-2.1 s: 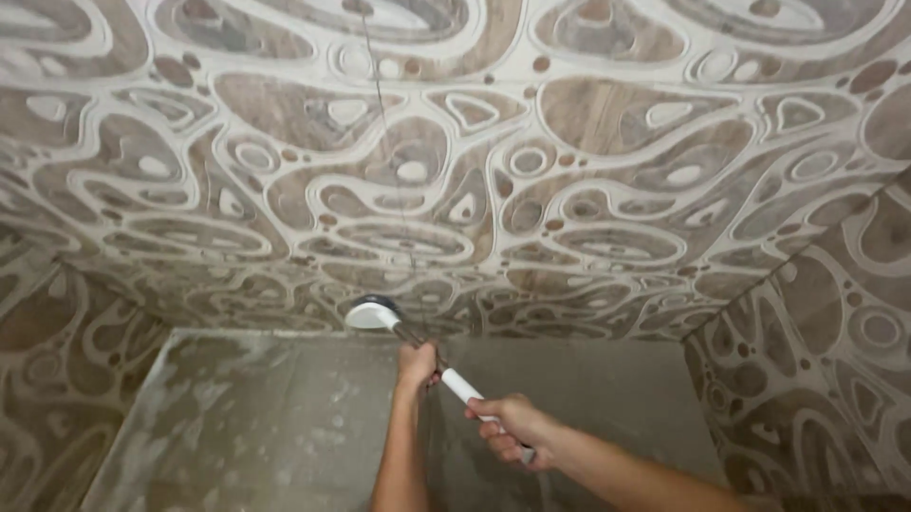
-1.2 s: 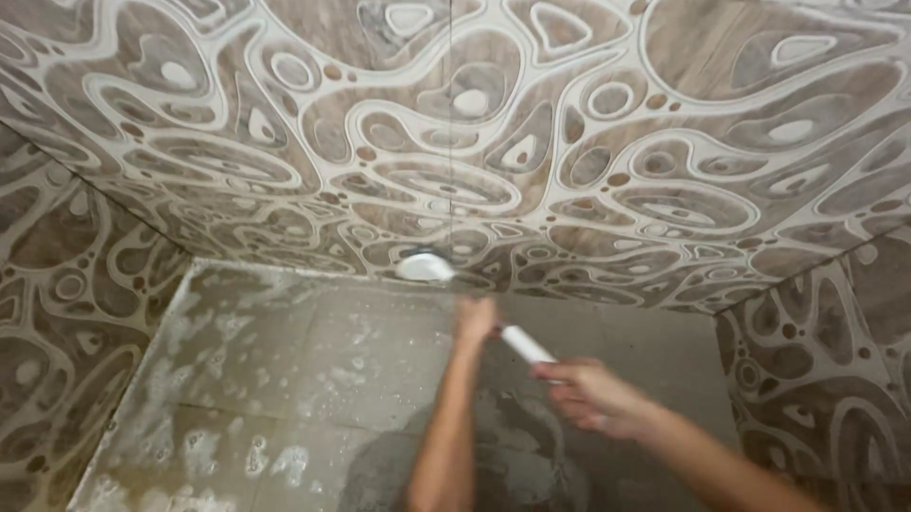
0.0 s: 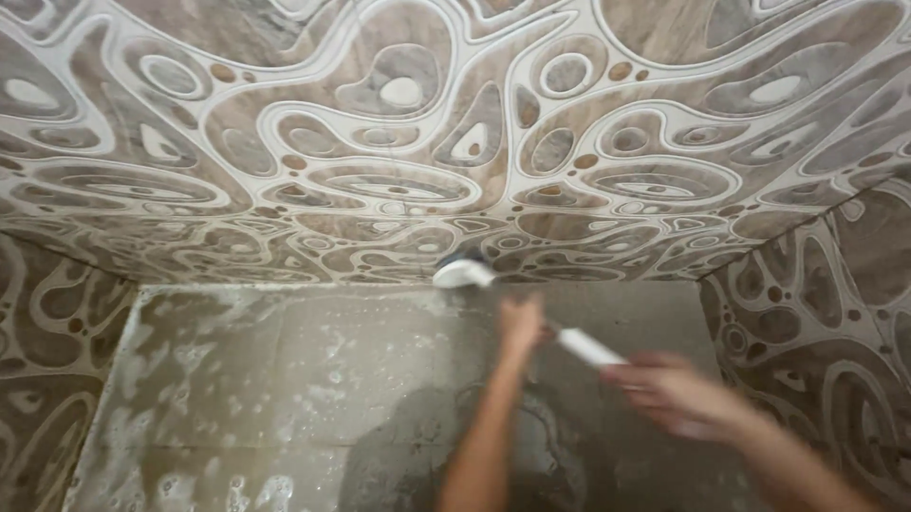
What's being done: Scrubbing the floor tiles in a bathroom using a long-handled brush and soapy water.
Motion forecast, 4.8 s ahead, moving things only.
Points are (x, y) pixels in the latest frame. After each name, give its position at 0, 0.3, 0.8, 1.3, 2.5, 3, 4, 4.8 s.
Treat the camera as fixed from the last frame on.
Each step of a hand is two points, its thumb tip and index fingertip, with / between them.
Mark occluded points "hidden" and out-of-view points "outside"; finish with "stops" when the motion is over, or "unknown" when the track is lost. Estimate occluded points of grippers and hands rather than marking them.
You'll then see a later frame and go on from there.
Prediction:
white long-handled scrub brush: (548, 329) (592, 332) (545, 324) (320, 340) (682, 322) (782, 312) (690, 322) (609, 322)
left hand: (532, 301)/(534, 305) (582, 317)/(586, 323) (541, 327)/(529, 328) (352, 330)/(357, 332) (694, 321)/(670, 319) (797, 307)/(759, 301) (689, 301)/(687, 320) (593, 295)/(590, 300)
right hand: (619, 379)/(608, 380) (665, 378)/(645, 384) (620, 359)/(612, 336) (376, 348)/(381, 338) (776, 402)/(758, 411) outside/(887, 412) (789, 408)/(763, 396) (704, 391)/(681, 374)

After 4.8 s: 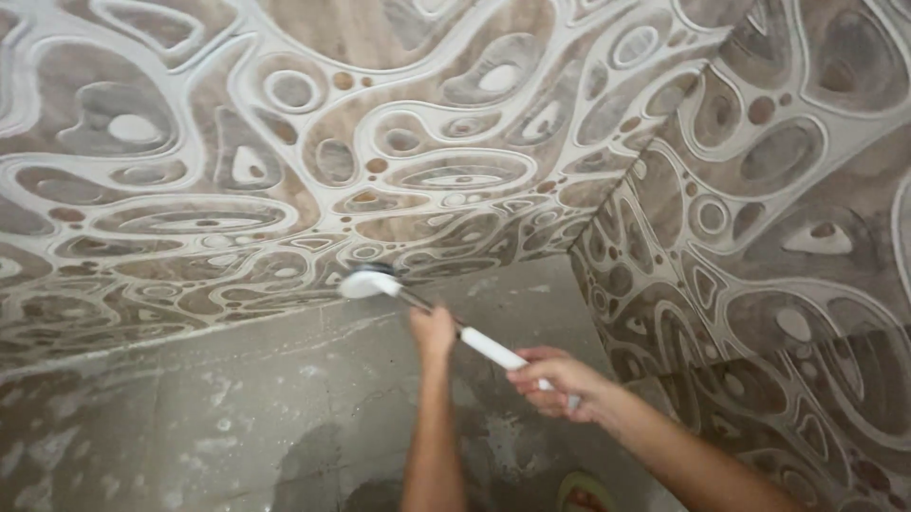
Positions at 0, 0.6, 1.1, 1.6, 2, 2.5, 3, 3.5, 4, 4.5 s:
white long-handled scrub brush: (455, 329) (698, 285) (733, 312) (620, 309) (422, 356) (475, 363) (168, 440) (624, 324) (444, 391) (202, 506)
left hand: (447, 305)/(447, 310) (679, 250)/(677, 264) (756, 315)/(733, 320) (627, 296)/(609, 300) (432, 348)/(434, 354) (504, 354)/(504, 363) (228, 437)/(217, 425) (660, 311)/(665, 314) (466, 385)/(473, 403) (235, 489)/(237, 481)
right hand: (527, 375)/(512, 364) (781, 377)/(755, 355) (772, 391)/(762, 361) (648, 350)/(633, 334) (471, 400)/(470, 399) (521, 376)/(536, 377) (202, 460)/(224, 461) (660, 358)/(697, 378) (460, 418)/(460, 409) outside

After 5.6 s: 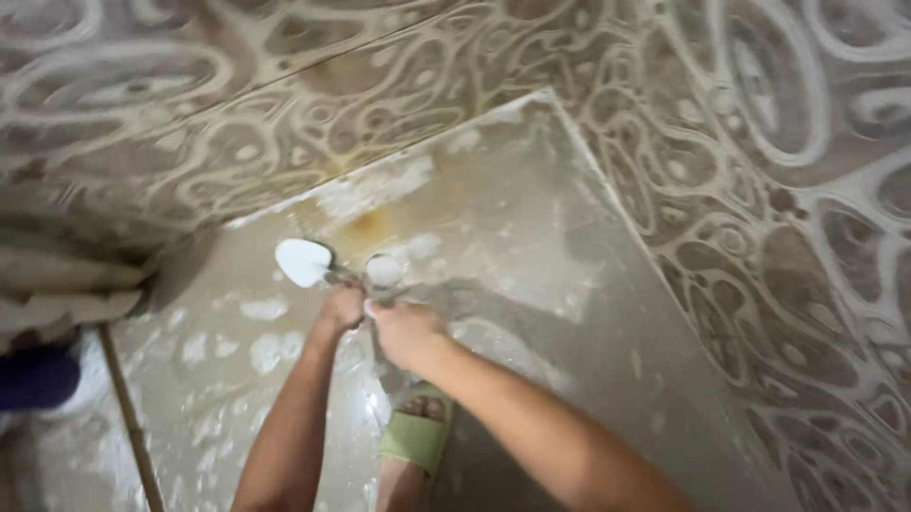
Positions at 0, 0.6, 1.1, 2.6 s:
white long-handled scrub brush: (350, 294) (469, 322) (324, 418) outside
left hand: (366, 285)/(373, 291) (501, 330)/(497, 327) (361, 388)/(366, 388) outside/(349, 482)
right hand: (395, 320)/(389, 310) (514, 405)/(520, 418) (353, 498)/(350, 460) outside

